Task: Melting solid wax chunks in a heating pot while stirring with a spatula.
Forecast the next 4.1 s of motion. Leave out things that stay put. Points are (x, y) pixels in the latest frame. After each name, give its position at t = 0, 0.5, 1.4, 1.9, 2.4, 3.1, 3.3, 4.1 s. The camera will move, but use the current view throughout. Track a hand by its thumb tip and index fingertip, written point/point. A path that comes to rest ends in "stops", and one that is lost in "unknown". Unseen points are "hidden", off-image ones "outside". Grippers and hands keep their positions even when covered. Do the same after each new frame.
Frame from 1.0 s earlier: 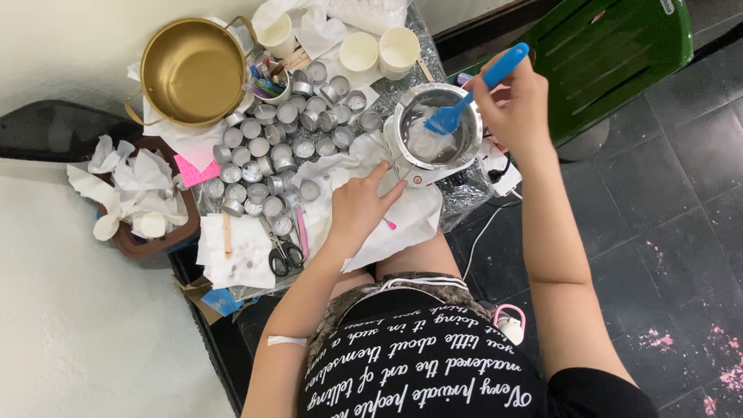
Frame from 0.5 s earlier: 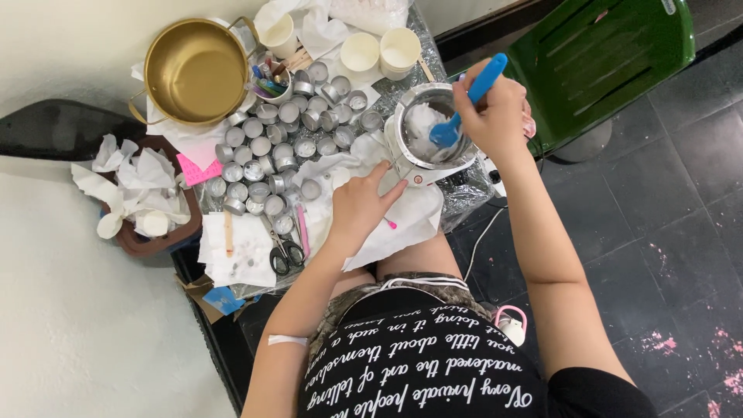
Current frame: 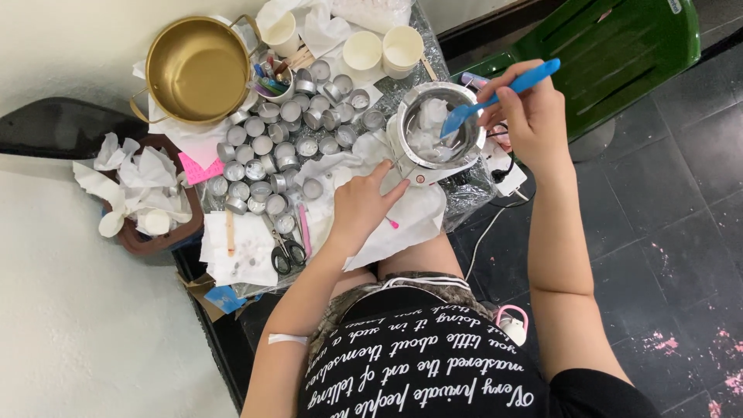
blue spatula: (499, 94) (515, 102) (518, 124) (521, 133) (521, 136) (524, 134) (483, 148) (494, 142)
right hand: (503, 89)/(504, 79) (531, 91)/(521, 91) (539, 112)/(533, 109) (551, 133)/(542, 120) (540, 132)/(534, 122) (538, 133)/(530, 122) (489, 157)/(489, 144) (494, 145)/(493, 144)

